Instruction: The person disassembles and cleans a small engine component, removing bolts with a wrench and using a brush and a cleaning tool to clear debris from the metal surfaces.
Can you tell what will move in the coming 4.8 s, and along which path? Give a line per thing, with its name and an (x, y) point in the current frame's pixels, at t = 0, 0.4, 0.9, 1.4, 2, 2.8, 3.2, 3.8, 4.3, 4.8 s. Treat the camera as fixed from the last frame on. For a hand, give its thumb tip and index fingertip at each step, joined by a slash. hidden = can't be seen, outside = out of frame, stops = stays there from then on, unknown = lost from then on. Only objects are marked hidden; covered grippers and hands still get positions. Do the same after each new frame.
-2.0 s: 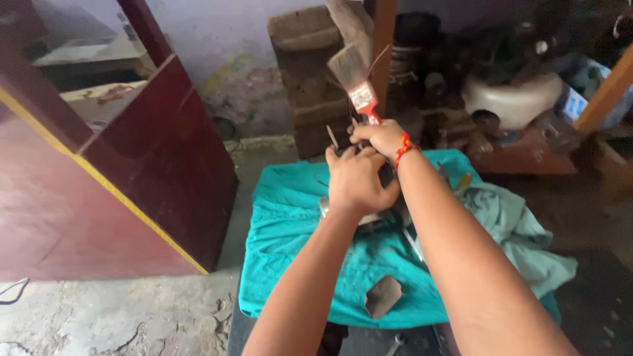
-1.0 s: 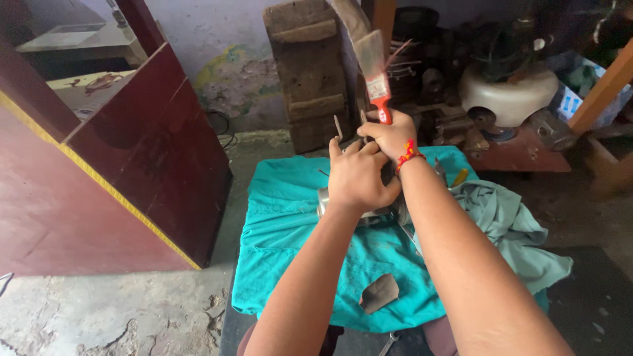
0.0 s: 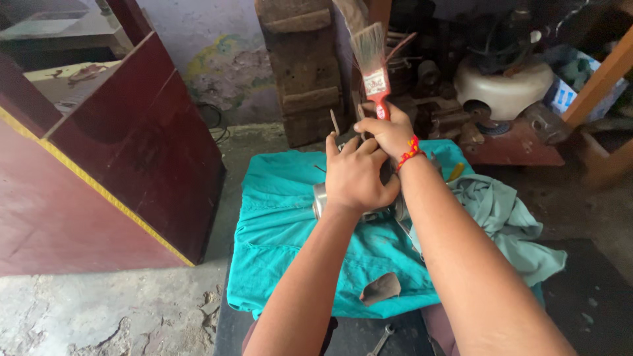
red-handled paintbrush: (375, 81) (371, 79) (376, 82) (377, 84) (392, 86) (421, 152) stops
brown piece of sandpaper: (380, 289) (380, 289) (380, 289) (380, 289) (380, 289) (380, 289) (379, 296) (405, 173) (400, 186) (401, 174)
left hand: (393, 176)/(385, 158) (392, 177)/(384, 161) (353, 139)/(322, 107) (349, 129)/(335, 130) (343, 127)/(337, 122) (343, 128)/(336, 125) (345, 127)/(338, 124) (353, 127)/(344, 121) stops
right hand: (360, 126)/(362, 109) (360, 125)/(361, 111) (360, 125)/(361, 114) (358, 122)/(359, 118) (387, 111)/(379, 120) (410, 245)/(401, 239) (381, 293)/(374, 296) (407, 177)/(398, 164) (401, 192)/(393, 174) (390, 163)/(388, 159)

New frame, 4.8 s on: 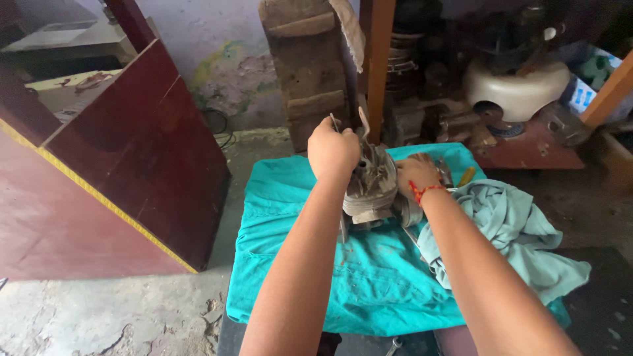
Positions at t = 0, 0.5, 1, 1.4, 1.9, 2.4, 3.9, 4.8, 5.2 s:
right hand: (392, 168)/(390, 165) (395, 168)/(395, 167) (398, 174)/(396, 170) (400, 173)/(397, 169) (400, 174)/(393, 169) (398, 194)/(395, 174) (383, 167)/(386, 166) (402, 163)/(400, 149) (406, 181)/(401, 172)

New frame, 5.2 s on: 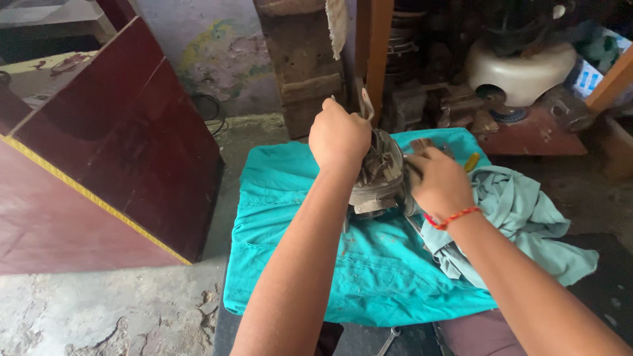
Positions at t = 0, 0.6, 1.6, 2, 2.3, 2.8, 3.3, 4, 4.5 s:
brown piece of sandpaper: (412, 172) hidden hidden hidden hidden (406, 167) (403, 166) (400, 164) hidden
right hand: (411, 169)/(405, 160) (401, 156)/(402, 146) (397, 160)/(397, 157) (378, 151)/(379, 153) (385, 152)/(387, 149) (398, 166)/(393, 156) (386, 154)/(386, 153) (395, 167)/(398, 162) (396, 160)/(399, 158)

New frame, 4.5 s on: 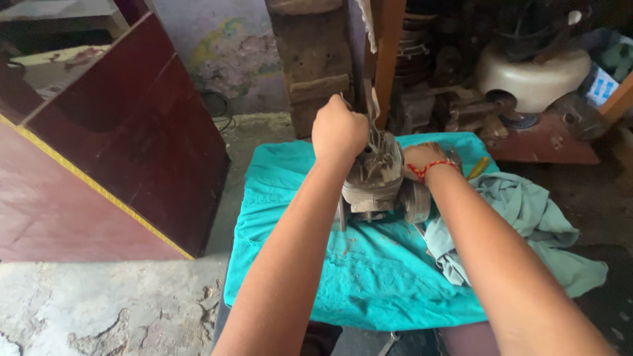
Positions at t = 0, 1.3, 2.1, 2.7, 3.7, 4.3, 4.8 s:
left hand: (351, 114)/(345, 110) (357, 110)/(344, 108) (357, 112)/(343, 108) (352, 115)/(343, 107) (381, 98)/(341, 101) (391, 179)/(334, 102) (390, 172)/(342, 101)
right hand: (400, 163)/(403, 161) (403, 159)/(403, 152) (392, 155)/(393, 149) (401, 160)/(397, 152) (398, 159)/(396, 156) (394, 158)/(402, 157) (395, 155)/(402, 155)

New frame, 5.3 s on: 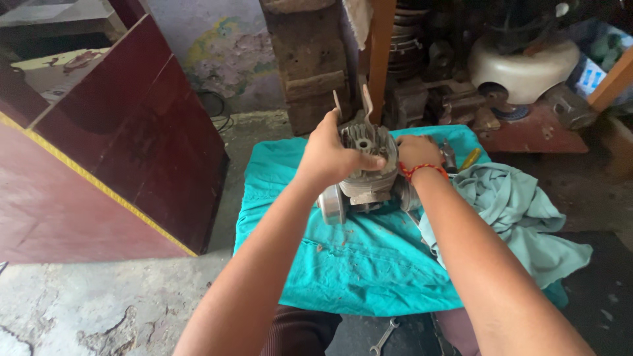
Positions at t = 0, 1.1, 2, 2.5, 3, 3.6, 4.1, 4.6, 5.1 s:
brown piece of sandpaper: hidden (402, 148) (405, 156) (404, 152) (413, 200) (382, 215) (394, 240) (477, 150) hidden
left hand: (382, 163)/(349, 112) (351, 114)/(344, 117) stops
right hand: (395, 151)/(396, 146) (399, 150)/(398, 147) (397, 157)/(399, 152) (396, 154)/(400, 151) (402, 209)/(405, 207) (369, 211)/(374, 210) (376, 239)/(381, 237) (468, 163)/(473, 123) (400, 145)/(398, 143)

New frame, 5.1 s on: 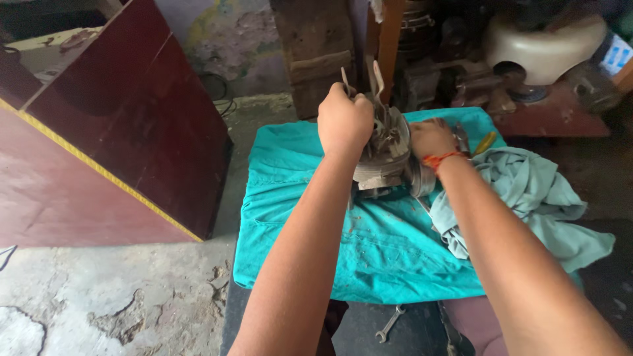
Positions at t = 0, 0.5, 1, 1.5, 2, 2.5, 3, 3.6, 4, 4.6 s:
brown piece of sandpaper: hidden hidden hidden (416, 154) (414, 160) (412, 145) (413, 135) hidden hidden hidden
left hand: (360, 94)/(353, 94) (358, 95)/(350, 97) (363, 97)/(353, 100) (364, 95)/(354, 96) (362, 97)/(357, 97) (363, 100)/(352, 97) (366, 94)/(351, 93) (369, 101)/(356, 98) (370, 99)/(357, 97) (373, 96)/(359, 99)
right hand: (411, 126)/(409, 125) (405, 154)/(406, 146) (392, 131)/(396, 130) (412, 143)/(409, 141) (412, 148)/(409, 140) (408, 148)/(419, 138) (412, 138)/(416, 130) (413, 151)/(412, 147) (405, 136)/(406, 135) (408, 130)/(408, 131)

